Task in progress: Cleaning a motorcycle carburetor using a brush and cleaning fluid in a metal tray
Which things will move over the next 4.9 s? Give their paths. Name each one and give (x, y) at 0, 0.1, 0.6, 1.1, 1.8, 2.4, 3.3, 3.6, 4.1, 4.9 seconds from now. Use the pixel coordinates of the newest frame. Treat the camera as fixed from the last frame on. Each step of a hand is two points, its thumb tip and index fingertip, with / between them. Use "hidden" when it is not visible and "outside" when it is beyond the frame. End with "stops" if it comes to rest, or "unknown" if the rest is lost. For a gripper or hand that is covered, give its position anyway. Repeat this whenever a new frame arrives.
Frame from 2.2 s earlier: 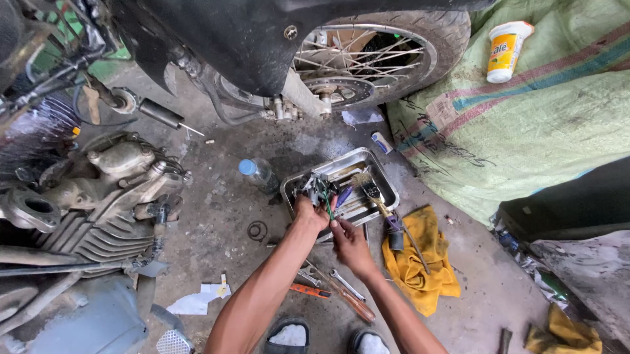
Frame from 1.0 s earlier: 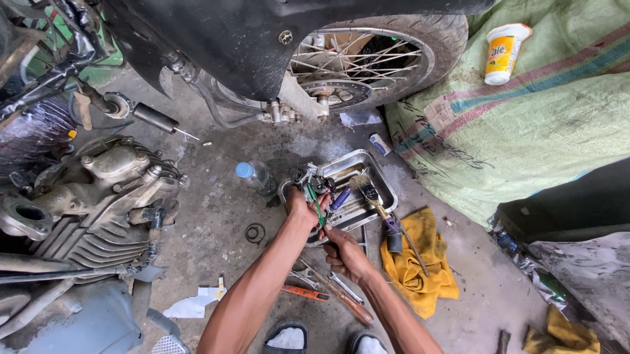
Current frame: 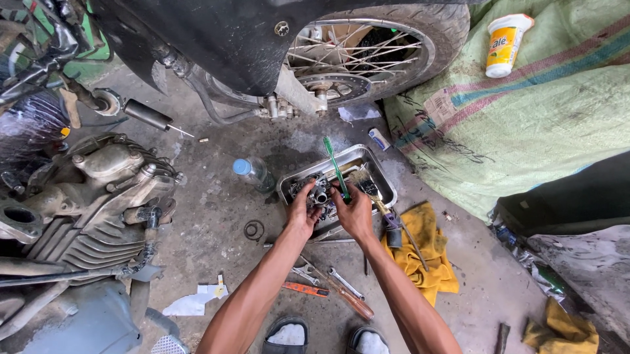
metal carburetor: (318, 195) (319, 194) (311, 196) (302, 195) (305, 191) (307, 191) (305, 191) (302, 187) stops
green toothbrush: (338, 171) (337, 168) (341, 199) (322, 210) (320, 203) (323, 201) (318, 206) (314, 208) (316, 209) (361, 169)
left hand: (313, 177)/(311, 191) (313, 174)/(315, 194) (301, 177)/(308, 191) (294, 178)/(293, 189) (291, 172)/(299, 182) (296, 178)/(297, 184) (291, 177)/(296, 186) (287, 180)/(292, 180) (286, 173)/(293, 182) (286, 171)/(296, 181)
right hand: (331, 191)/(331, 189) (331, 188)/(333, 187) (348, 222)/(345, 222) (333, 226)/(326, 240) (332, 218)/(322, 231) (328, 219)/(328, 229) (321, 228)/(314, 237) (320, 233)/(316, 239) (320, 233)/(315, 239) (360, 186)/(364, 176)

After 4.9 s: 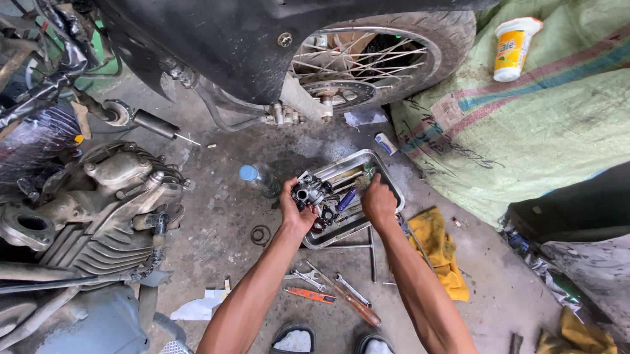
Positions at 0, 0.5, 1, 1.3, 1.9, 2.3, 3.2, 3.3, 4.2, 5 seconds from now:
green toothbrush: (369, 174) (361, 181) (323, 203) (323, 206) (323, 207) (321, 203) (321, 204) (322, 200) (334, 201) (334, 203)
right hand: (368, 191)/(372, 181) (363, 194)/(362, 190) (327, 232)/(324, 225) (328, 235)/(324, 222) (327, 234)/(324, 217) (326, 233)/(325, 215) (332, 236)/(327, 217) (334, 232)/(330, 213) (341, 226)/(338, 215) (350, 229)/(344, 219)

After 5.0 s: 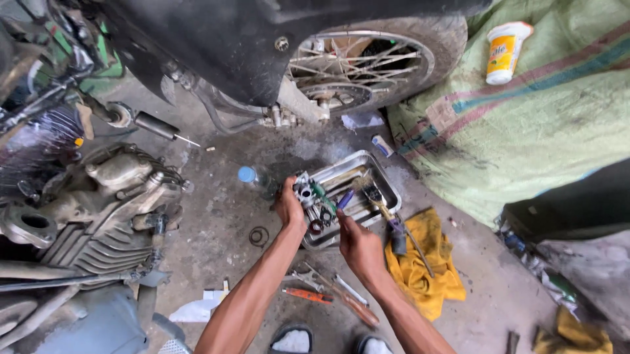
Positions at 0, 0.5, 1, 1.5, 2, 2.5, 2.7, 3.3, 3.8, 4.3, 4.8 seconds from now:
green toothbrush: (329, 204) (329, 217) (350, 190) (343, 213) (330, 211) (334, 206) (332, 209) (329, 212) (331, 214) (336, 216) (336, 218)
left hand: (298, 177)/(300, 185) (293, 176)/(295, 184) (298, 179)/(292, 187) (302, 181)/(285, 186) (299, 179)/(297, 187) (298, 177)/(300, 182) (297, 182)/(301, 185) (298, 188)/(304, 185) (303, 185)/(298, 186) (288, 180)/(294, 182) (284, 176)/(298, 192)
right hand: (345, 228)/(339, 219) (343, 234)/(341, 228) (351, 202)/(352, 197) (346, 232)/(343, 224) (332, 234)/(329, 226) (338, 227)/(336, 222) (347, 226)/(343, 222) (341, 240)/(343, 234) (338, 237)/(336, 229) (348, 231)/(345, 227) (349, 237)/(346, 232)

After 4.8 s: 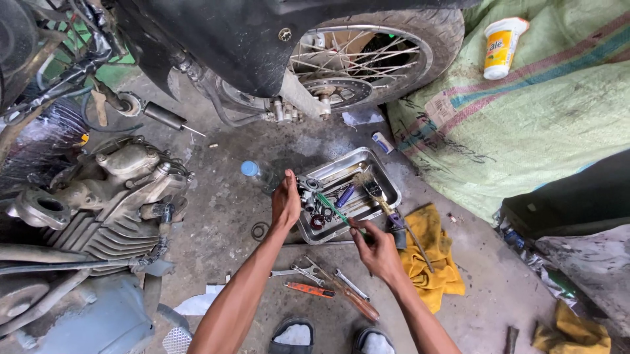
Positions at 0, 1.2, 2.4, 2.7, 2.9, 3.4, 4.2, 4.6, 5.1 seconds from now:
metal carburetor: (306, 190) (321, 203) (320, 194) stops
green toothbrush: (339, 213) (341, 197) (350, 178) (350, 173) (346, 173) (343, 171) (358, 182) (353, 188) (333, 207)
left hand: (288, 172)/(301, 189) (300, 184)/(316, 199) (300, 179)/(317, 199) (305, 173)/(325, 196) (304, 173)/(325, 195) (308, 171)/(324, 196) (307, 179)/(315, 197) (304, 171)/(315, 190) (308, 175)/(312, 185)
right hand: (352, 232)/(349, 227) (352, 219)/(351, 216) (343, 197)/(346, 198) (340, 193)/(345, 197) (338, 193)/(342, 202) (341, 189)/(347, 203) (362, 193)/(365, 192) (368, 207)/(366, 203) (352, 221)/(349, 217)

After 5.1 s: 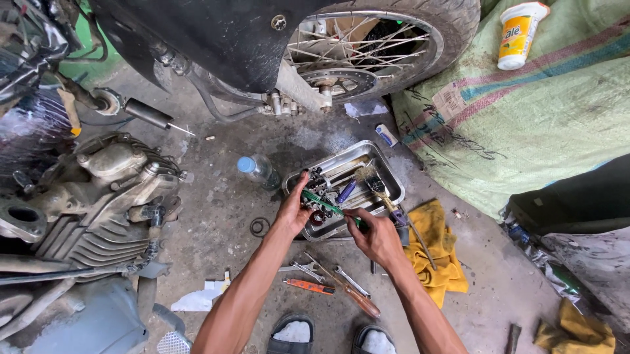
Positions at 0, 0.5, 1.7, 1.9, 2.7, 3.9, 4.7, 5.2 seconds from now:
green toothbrush: (330, 206) (337, 207) (327, 206) (327, 209) (321, 209) (345, 211) (343, 199) (338, 198)
left hand: (303, 172)/(308, 182) (314, 172)/(313, 180) (307, 169)/(311, 190) (305, 175)/(311, 195) (305, 172)/(298, 196) (304, 172)/(314, 196) (308, 170)/(316, 198) (321, 170)/(321, 193)
right hand: (349, 221)/(346, 217) (356, 220)/(355, 218) (345, 226)/(344, 222) (344, 222)/(345, 225) (334, 227)/(333, 226) (369, 222)/(372, 218) (372, 205)/(372, 200) (367, 205)/(365, 200)

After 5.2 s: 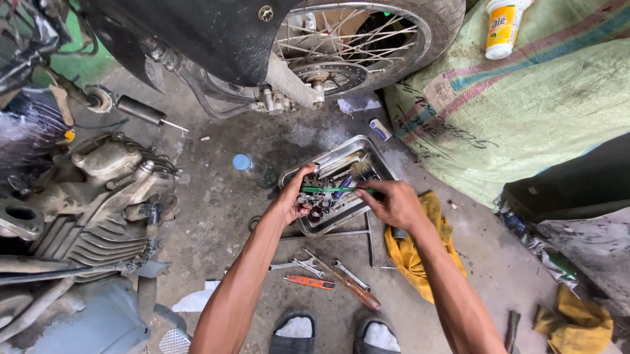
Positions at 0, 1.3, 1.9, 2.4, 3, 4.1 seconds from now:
metal carburetor: (314, 192) (315, 187) (308, 181) (304, 178) (309, 176) (296, 182)
green toothbrush: (333, 190) (358, 170) (320, 192) (317, 197) (322, 193) (331, 199)
left hand: (315, 162)/(316, 185) (316, 157)/(321, 178) (300, 152)/(305, 168) (300, 156)/(296, 171) (309, 152)/(299, 164) (284, 159)/(293, 172)
right hand: (362, 195)/(360, 191) (377, 183)/(378, 187) (349, 218)/(332, 197) (330, 222)/(320, 209) (342, 225)/(334, 200) (345, 225)/(343, 215)

